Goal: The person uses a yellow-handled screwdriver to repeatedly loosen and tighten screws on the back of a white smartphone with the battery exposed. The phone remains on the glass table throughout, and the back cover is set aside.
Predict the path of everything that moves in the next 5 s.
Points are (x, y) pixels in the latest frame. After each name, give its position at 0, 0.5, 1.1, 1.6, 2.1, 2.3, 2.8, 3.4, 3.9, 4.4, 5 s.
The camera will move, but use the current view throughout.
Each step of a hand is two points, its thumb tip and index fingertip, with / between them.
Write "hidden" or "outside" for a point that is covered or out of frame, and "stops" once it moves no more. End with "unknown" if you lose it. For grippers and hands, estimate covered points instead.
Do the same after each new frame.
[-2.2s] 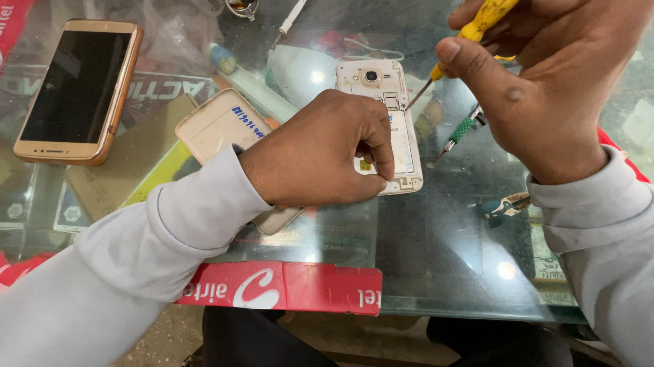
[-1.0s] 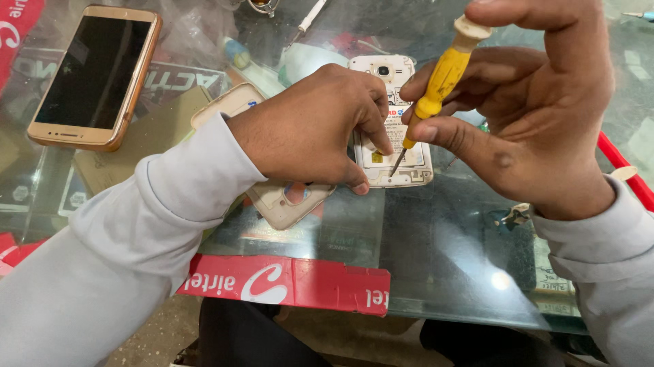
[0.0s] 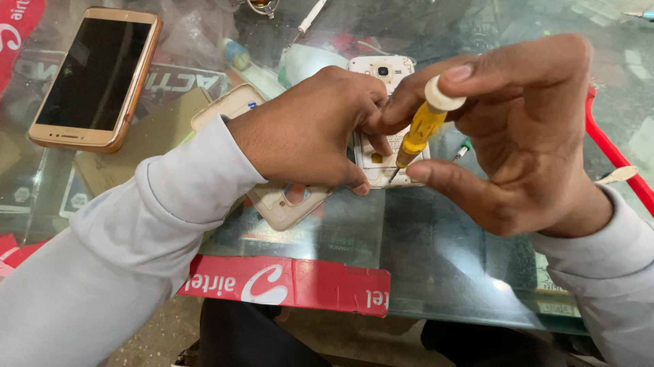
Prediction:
yellow-handled screwdriver: (417, 139) (424, 145) (419, 149) (422, 141) (420, 139) (418, 144) (421, 144) (413, 142) (409, 149) (406, 130) (515, 51)
left hand: (360, 194)/(373, 161) (362, 193)/(381, 155) (366, 194)/(385, 150) (365, 196)/(386, 156) (361, 196)/(378, 159) (360, 194)/(377, 158) (361, 194)/(378, 158) (357, 194)/(362, 161) (360, 197)/(372, 163) (368, 193)/(379, 157) (269, 144)/(284, 131)
right hand: (413, 171)/(458, 78) (402, 188)/(477, 84) (405, 182)/(474, 91) (404, 184)/(468, 76) (401, 185)/(467, 78) (406, 190)/(466, 85) (396, 189)/(470, 84) (403, 183)/(454, 94) (398, 180)/(437, 106) (379, 162)/(449, 65) (468, 79)/(502, 61)

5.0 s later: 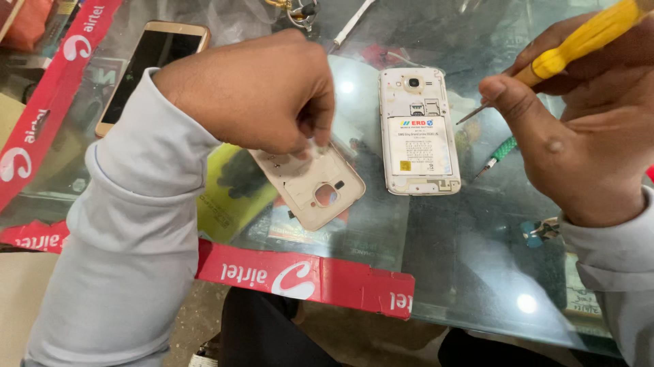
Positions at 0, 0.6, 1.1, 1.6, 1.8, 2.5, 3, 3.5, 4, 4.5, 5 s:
yellow-handled screwdriver: (550, 63) (544, 63) (537, 63) (535, 63) (535, 63) (531, 57) (525, 60) (518, 61) (514, 62) (516, 62) (523, 61)
left hand: (299, 148)/(314, 136) (264, 139)/(285, 128) (268, 140)/(284, 129) (291, 139)/(299, 118) (366, 156)/(366, 135) (416, 186)/(425, 170) (410, 191)/(428, 178) (409, 196)/(434, 189) (405, 197)/(435, 193) (402, 202)/(432, 197) (411, 196)/(429, 184)
right hand: (500, 91)/(536, 73) (507, 94)/(554, 60) (496, 94)/(615, 22) (491, 93)/(643, 6) (477, 86)/outside (485, 89)/outside (480, 84)/outside (480, 76)/outside (475, 84)/outside (474, 84)/outside (470, 81)/outside

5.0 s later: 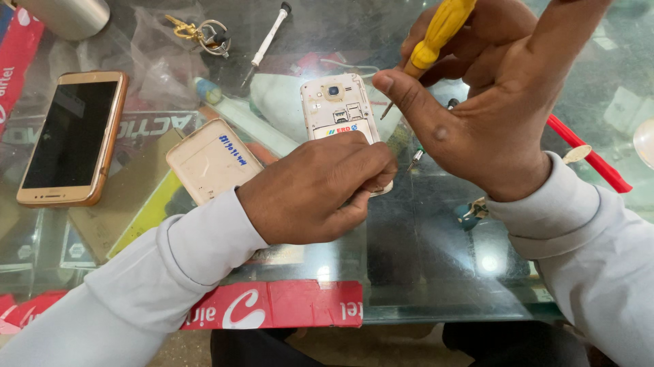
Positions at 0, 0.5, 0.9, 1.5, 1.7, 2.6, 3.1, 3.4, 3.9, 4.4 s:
yellow-handled screwdriver: (426, 54) (424, 52) (424, 52) (422, 53) (421, 53) (420, 53) (420, 54) (426, 49) (441, 23) (395, 90)
left hand: (363, 196)/(375, 182) (360, 194)/(373, 169) (358, 193)/(373, 172) (359, 200)/(375, 182) (358, 201)/(376, 185) (357, 199)/(371, 190) (353, 208)/(362, 201) (358, 196)/(363, 189) (350, 180)/(348, 155) (344, 158)/(339, 140)
right hand: (390, 78)/outside (390, 71)/outside (393, 77)/outside (392, 80)/outside (393, 81)/outside (392, 82)/outside (394, 83)/outside (398, 80)/outside (411, 54)/outside (387, 120)/(442, 11)

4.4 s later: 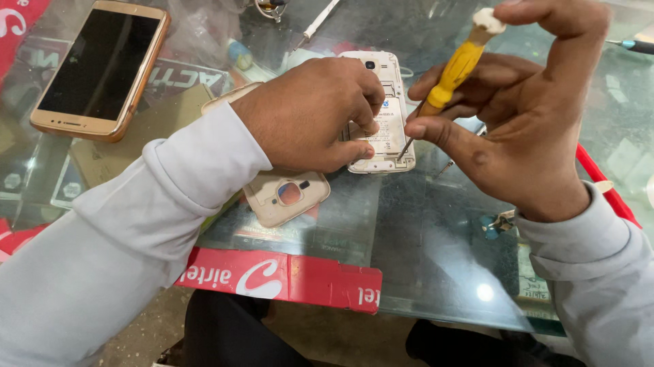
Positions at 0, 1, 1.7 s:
yellow-handled screwdriver: (441, 94) (431, 106) (420, 123)
right hand: (421, 122)/(512, 25) (405, 134)/(488, 47) (404, 151)/(474, 66)

